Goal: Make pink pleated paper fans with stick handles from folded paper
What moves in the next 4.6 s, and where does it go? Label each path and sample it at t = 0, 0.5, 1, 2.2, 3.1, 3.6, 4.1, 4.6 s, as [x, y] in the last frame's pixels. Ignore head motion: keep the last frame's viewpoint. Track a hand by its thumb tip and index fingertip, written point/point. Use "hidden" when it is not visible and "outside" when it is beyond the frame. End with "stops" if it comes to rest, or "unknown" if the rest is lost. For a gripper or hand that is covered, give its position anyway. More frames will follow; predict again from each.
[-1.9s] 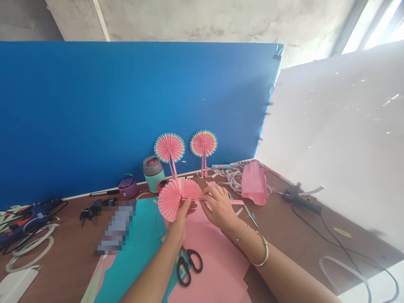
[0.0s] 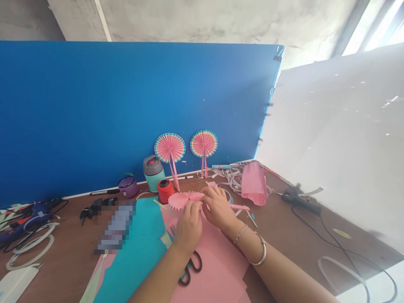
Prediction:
plain pink pleated paper fan: [187, 199] [194, 202] [194, 205] [195, 202] [186, 193] [182, 190] [181, 189] [188, 198]
left hand: [199, 211]/[205, 208] [192, 212]/[197, 211] [190, 215]/[194, 217] [190, 209]/[192, 204] [177, 193]/[171, 186] [172, 191]/[169, 188] [171, 191]/[168, 187] [176, 195]/[171, 192]
right hand: [205, 202]/[202, 204] [204, 210]/[201, 213] [205, 211]/[205, 214] [210, 204]/[208, 205] [210, 193]/[207, 192] [203, 206]/[199, 206] [201, 207]/[199, 208] [211, 201]/[208, 200]

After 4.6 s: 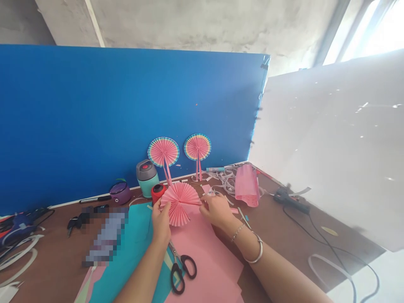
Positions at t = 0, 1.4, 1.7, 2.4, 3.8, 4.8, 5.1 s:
black-handled scissors: [180, 267] [179, 276] [169, 270] [147, 257] hidden hidden hidden
creased pink patterned paper sheet: [247, 184] [247, 183] [247, 184] [247, 186] [184, 224] [186, 224] [189, 205]
left hand: [170, 200]/[165, 197] [190, 271]/[200, 266] [163, 264]/[175, 264] [184, 243]/[191, 244] [166, 251]/[171, 257] [170, 252]/[171, 249] [169, 246]/[168, 252]
right hand: [206, 204]/[202, 204] [239, 186]/[249, 174] unknown

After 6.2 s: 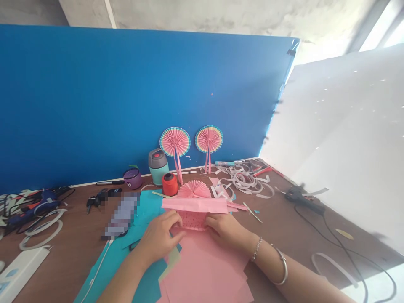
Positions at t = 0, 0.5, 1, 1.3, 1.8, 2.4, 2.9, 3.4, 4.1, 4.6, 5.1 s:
left hand: [181, 233]/[179, 233] [185, 235]/[186, 243] [178, 230]/[175, 242] [180, 229]/[173, 240] [170, 232]/[175, 237] [181, 237]/[184, 244] [185, 234]/[188, 240] [183, 232]/[186, 244] [181, 232]/[185, 237] unknown
right hand: [214, 227]/[206, 230] [210, 233]/[207, 237] [216, 228]/[220, 231] [214, 225]/[222, 232] [220, 225]/[221, 231] [216, 233]/[212, 236] [211, 232]/[207, 235] [207, 230]/[202, 235] [209, 221]/[211, 227] [208, 219]/[207, 215] [208, 219]/[210, 217]

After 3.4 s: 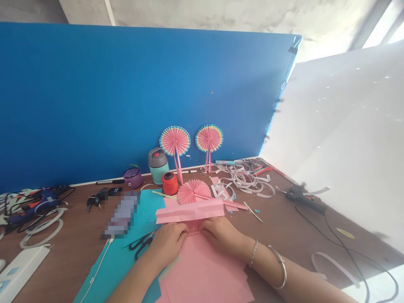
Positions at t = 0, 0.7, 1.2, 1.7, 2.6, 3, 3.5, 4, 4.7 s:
creased pink patterned paper sheet: [191, 215] [192, 214] [192, 214] [190, 213] [191, 215] [191, 214] [191, 214] [191, 215] [201, 210]
right hand: [207, 229]/[202, 234] [209, 221]/[211, 226] [208, 219]/[207, 214] [208, 218]/[210, 217] [225, 221]/[228, 229] [201, 231]/[196, 237] [202, 232]/[197, 238] [204, 234]/[200, 240] [202, 229]/[204, 237]

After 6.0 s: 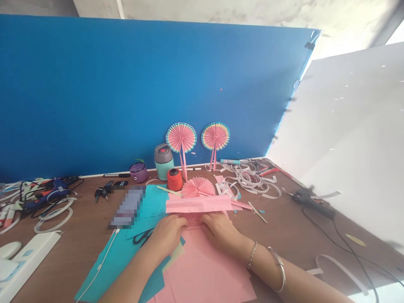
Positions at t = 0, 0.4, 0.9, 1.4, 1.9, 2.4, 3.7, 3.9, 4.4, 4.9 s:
left hand: [181, 226]/[185, 237] [182, 226]/[188, 231] [185, 242]/[194, 230] [180, 239]/[183, 237] [173, 237]/[180, 238] [183, 229]/[186, 236] [179, 232]/[184, 236] [179, 233]/[185, 234] [179, 232]/[186, 232] [181, 228]/[184, 238]
right hand: [206, 225]/[203, 228] [206, 224]/[204, 229] [210, 237]/[209, 239] [227, 232]/[222, 235] [222, 224]/[221, 230] [218, 225]/[214, 229] [217, 223]/[216, 231] [217, 223]/[215, 230] [213, 226]/[211, 228] [210, 224]/[210, 230]

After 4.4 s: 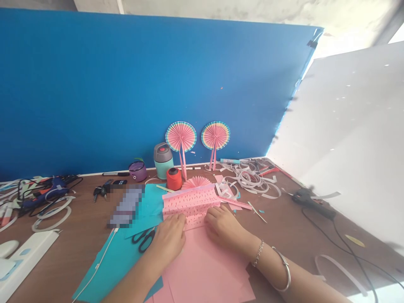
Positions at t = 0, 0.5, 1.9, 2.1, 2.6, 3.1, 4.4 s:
left hand: [178, 232]/[184, 231] [180, 228]/[182, 237] [171, 241]/[178, 245] [171, 237]/[180, 237] [177, 234]/[183, 241] [178, 229]/[184, 233] [178, 229]/[186, 237]
right hand: [212, 225]/[210, 228] [209, 224]/[209, 229] [226, 232]/[221, 235] [224, 229]/[220, 232] [216, 224]/[215, 230] [213, 220]/[211, 227] [215, 223]/[210, 228]

